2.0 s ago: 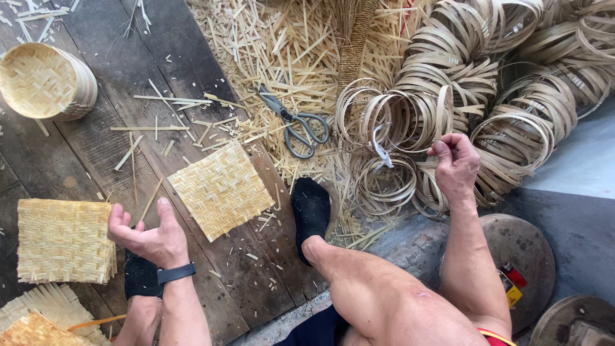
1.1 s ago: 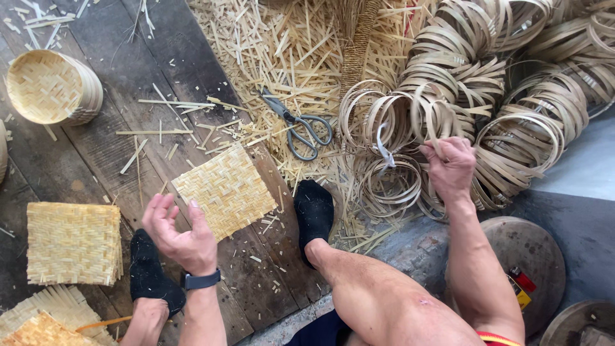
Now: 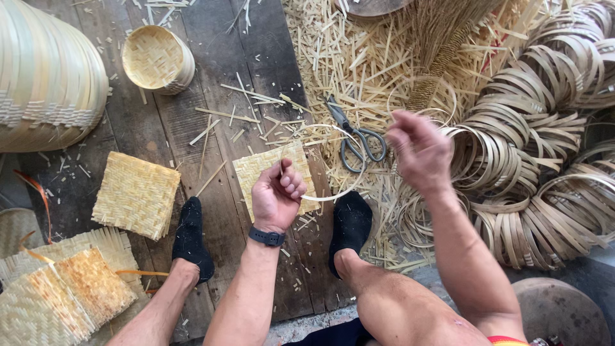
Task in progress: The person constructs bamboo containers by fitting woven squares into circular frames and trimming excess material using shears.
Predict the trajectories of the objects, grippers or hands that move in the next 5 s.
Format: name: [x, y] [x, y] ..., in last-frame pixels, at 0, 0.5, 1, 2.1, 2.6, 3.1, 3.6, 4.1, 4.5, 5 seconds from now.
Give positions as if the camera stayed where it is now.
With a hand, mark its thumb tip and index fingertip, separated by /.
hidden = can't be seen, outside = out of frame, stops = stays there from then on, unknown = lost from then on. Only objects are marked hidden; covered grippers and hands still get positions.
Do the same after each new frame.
thin bamboo ring: [325, 162] [325, 220] [286, 176] [277, 193] [270, 188] [273, 187] [273, 187] [274, 189] [273, 190] [279, 190]
left hand: [277, 164]/[287, 165] [292, 139]/[314, 183] [241, 157]/[265, 164] [239, 164]/[244, 179] [240, 188]/[237, 181] [247, 191]/[244, 184] [248, 190]/[243, 185] [249, 194]/[242, 190] [248, 195]/[242, 192] [273, 167]/[273, 156]
right hand: [388, 126]/[391, 112] [316, 188]/[301, 171] [323, 152]/[314, 150] [305, 188]/[308, 188] [293, 172]/[299, 170] [298, 177]/[299, 169] [297, 178]/[299, 172] [298, 180]/[301, 173] [296, 181]/[301, 174] [278, 207]/[278, 223]

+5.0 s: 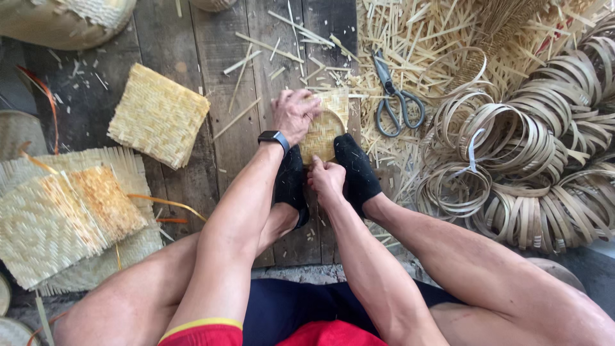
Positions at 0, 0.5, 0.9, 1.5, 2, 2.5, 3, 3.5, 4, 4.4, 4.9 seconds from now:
thin bamboo ring: [319, 136] [318, 132] [319, 132] [318, 132] [315, 125] [316, 128] [314, 128] [314, 133] [311, 137] [312, 138] [313, 142]
woven bamboo square: [322, 130] [321, 128] [322, 128] [320, 131] [315, 132] [315, 131] [313, 133] [313, 140] [311, 144] [314, 147] [315, 149]
left hand: [317, 111]/[320, 99] [317, 106]/[315, 98] [317, 103]/[315, 95] [315, 102]/[314, 99] [311, 93]/[312, 94] [315, 96]/[311, 97] [313, 98]/[311, 99] [312, 98]/[294, 93] [285, 118]/[282, 125] [283, 126]/[280, 130] [286, 130]/[284, 133]
right hand: [314, 154]/[311, 171] [314, 158]/[311, 171] [316, 156]/[315, 170] [314, 157]/[318, 171] [324, 97]/[328, 97] [338, 114]/[341, 113] [330, 105]/[332, 105] [317, 82]/[314, 87] [290, 99]/[307, 103] [284, 112]/[293, 105] [278, 111]/[296, 104]

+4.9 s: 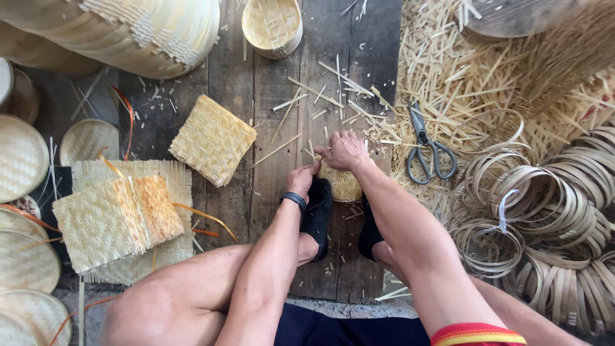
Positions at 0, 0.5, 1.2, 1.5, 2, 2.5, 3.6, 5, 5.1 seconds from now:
thin bamboo ring: [343, 178] [346, 162] [365, 152] [359, 161] [367, 149] [368, 152] [373, 156] [371, 158] [367, 161]
woven bamboo square: [343, 182] [346, 162] [367, 152] [361, 161] [367, 149] [368, 152] [372, 154] [371, 157] [367, 159]
metal shears: [424, 142] [424, 142] [433, 158] [440, 173] [417, 170] [411, 169] [408, 157] stops
round wooden mold: hidden [346, 155] [366, 153] [360, 161] [368, 150] [371, 153] [373, 157] [370, 160] [368, 161]
left hand: [318, 162]/[316, 163] [346, 181]/[356, 177] [370, 178]/[375, 151] [356, 173]/[379, 152] [379, 166]/[359, 136] [378, 171]/[367, 137] [379, 175]/[381, 143] [373, 176]/[382, 145] [372, 177]/[375, 144]
right hand: [314, 148]/[332, 141] [459, 197]/[469, 192] [422, 176]/[434, 176] [423, 182]/[441, 193] [414, 184]/[431, 179] [419, 182]/[432, 183] [421, 169]/[437, 164] [417, 163]/[433, 157] [425, 164]/[435, 160]

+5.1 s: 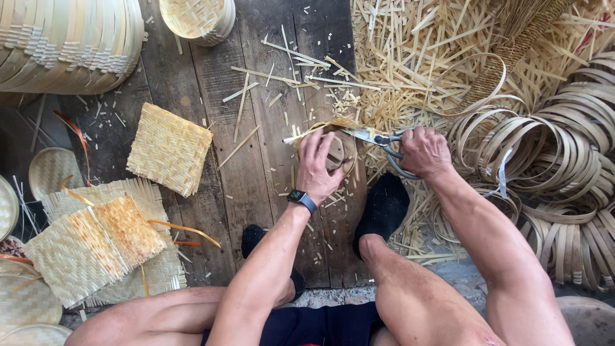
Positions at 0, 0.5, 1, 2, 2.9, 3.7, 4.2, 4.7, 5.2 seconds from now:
thin bamboo ring: [329, 154] [327, 152] [327, 156] [327, 154] [329, 158] [330, 158] [335, 163] [336, 164] [330, 160]
woven bamboo square: [329, 152] [327, 152] [327, 156] [327, 154] [329, 158] [330, 158] [335, 163] [336, 164] [330, 160]
metal shears: [377, 140] [379, 142] [381, 144] [379, 146] [373, 146] [387, 137] [394, 114] stops
round wooden mold: [330, 154] [329, 153] [328, 156] [328, 157] [330, 161] [331, 161] [334, 169] [335, 169] [330, 159]
left hand: [339, 169]/[332, 135] [339, 168]/[327, 137] [340, 169]/[332, 141] [334, 175]/[331, 142] [341, 176]/[338, 148] [336, 182]/[343, 151] [333, 146]/[328, 134] [333, 144]/[331, 135] [314, 171]/[317, 169]
right hand: [401, 144]/[412, 138] [398, 148]/[413, 140] [396, 148]/[411, 140] [394, 153]/[410, 143] [391, 156]/[401, 140] [394, 150]/[415, 147] [360, 156]/[365, 149] [354, 153]/[359, 148] [353, 159]/[358, 161]

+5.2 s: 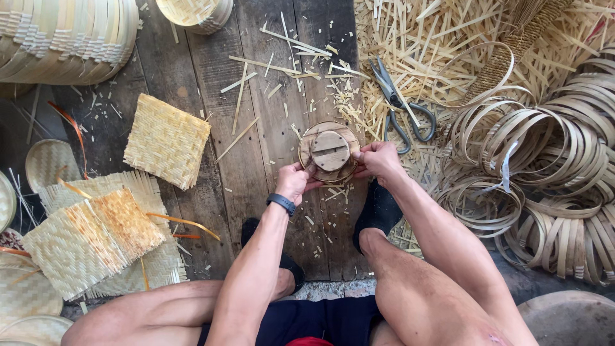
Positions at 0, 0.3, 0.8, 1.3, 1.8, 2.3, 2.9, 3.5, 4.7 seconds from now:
thin bamboo ring: [330, 153] [327, 154] [326, 153] [335, 150] [340, 149] [339, 135] [285, 160] [274, 203] [314, 151]
woven bamboo square: [330, 153] [327, 154] [326, 153] [335, 150] [340, 149] [339, 135] [285, 160] [272, 204] [314, 151]
round wooden mold: [330, 152] [329, 153] [328, 151] [343, 156] [347, 156] [344, 145] [359, 164] [341, 169] hidden
left hand: [314, 164]/[316, 162] [311, 166]/[314, 163] [315, 167]/[315, 164] [329, 161]/[321, 136] [343, 160]/[337, 136] [329, 128]/[331, 124] [241, 125]/[264, 130] [239, 160]/[267, 168] [280, 160]/[280, 158]
right hand: [353, 151]/[358, 154] [353, 158]/[355, 160] [345, 165]/[352, 167] [330, 174]/[361, 161] [330, 168]/[361, 152] [324, 157]/[355, 146] [369, 185]/[360, 149] [347, 203]/[364, 157] [360, 173]/[360, 169]

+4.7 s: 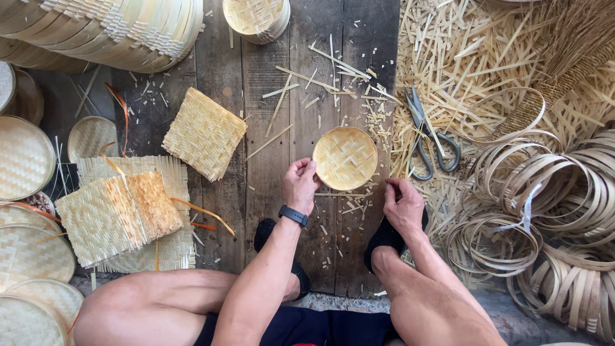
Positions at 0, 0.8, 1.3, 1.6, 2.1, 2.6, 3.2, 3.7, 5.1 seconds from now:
thin bamboo ring: [345, 159] [276, 16] outside outside [255, 1] [255, 1] [255, 1] [255, 1] hidden
woven bamboo square: [345, 159] [276, 16] outside outside [255, 1] [255, 1] [255, 1] [255, 1] hidden
woven bamboo square: [204, 133] [204, 133] [204, 133] [204, 133] [211, 131] [215, 129] [155, 100] [364, 162] [375, 161]
left hand: [312, 162]/[312, 160] [271, 58]/[285, 58] [252, 30]/[261, 28] [252, 29]/[260, 28] [241, 146]/[205, 107] [191, 135]/[193, 140] [167, 143]/[161, 142] [360, 205]/[358, 188] [351, 189]/[354, 181]
right hand: [388, 186]/[389, 182] [383, 187]/[384, 184] [382, 185]/[383, 179] [383, 185]/[384, 179] [383, 186]/[385, 182] [383, 189]/[386, 186] [382, 187]/[385, 185] [379, 168]/[382, 162] [355, 185]/[353, 165]

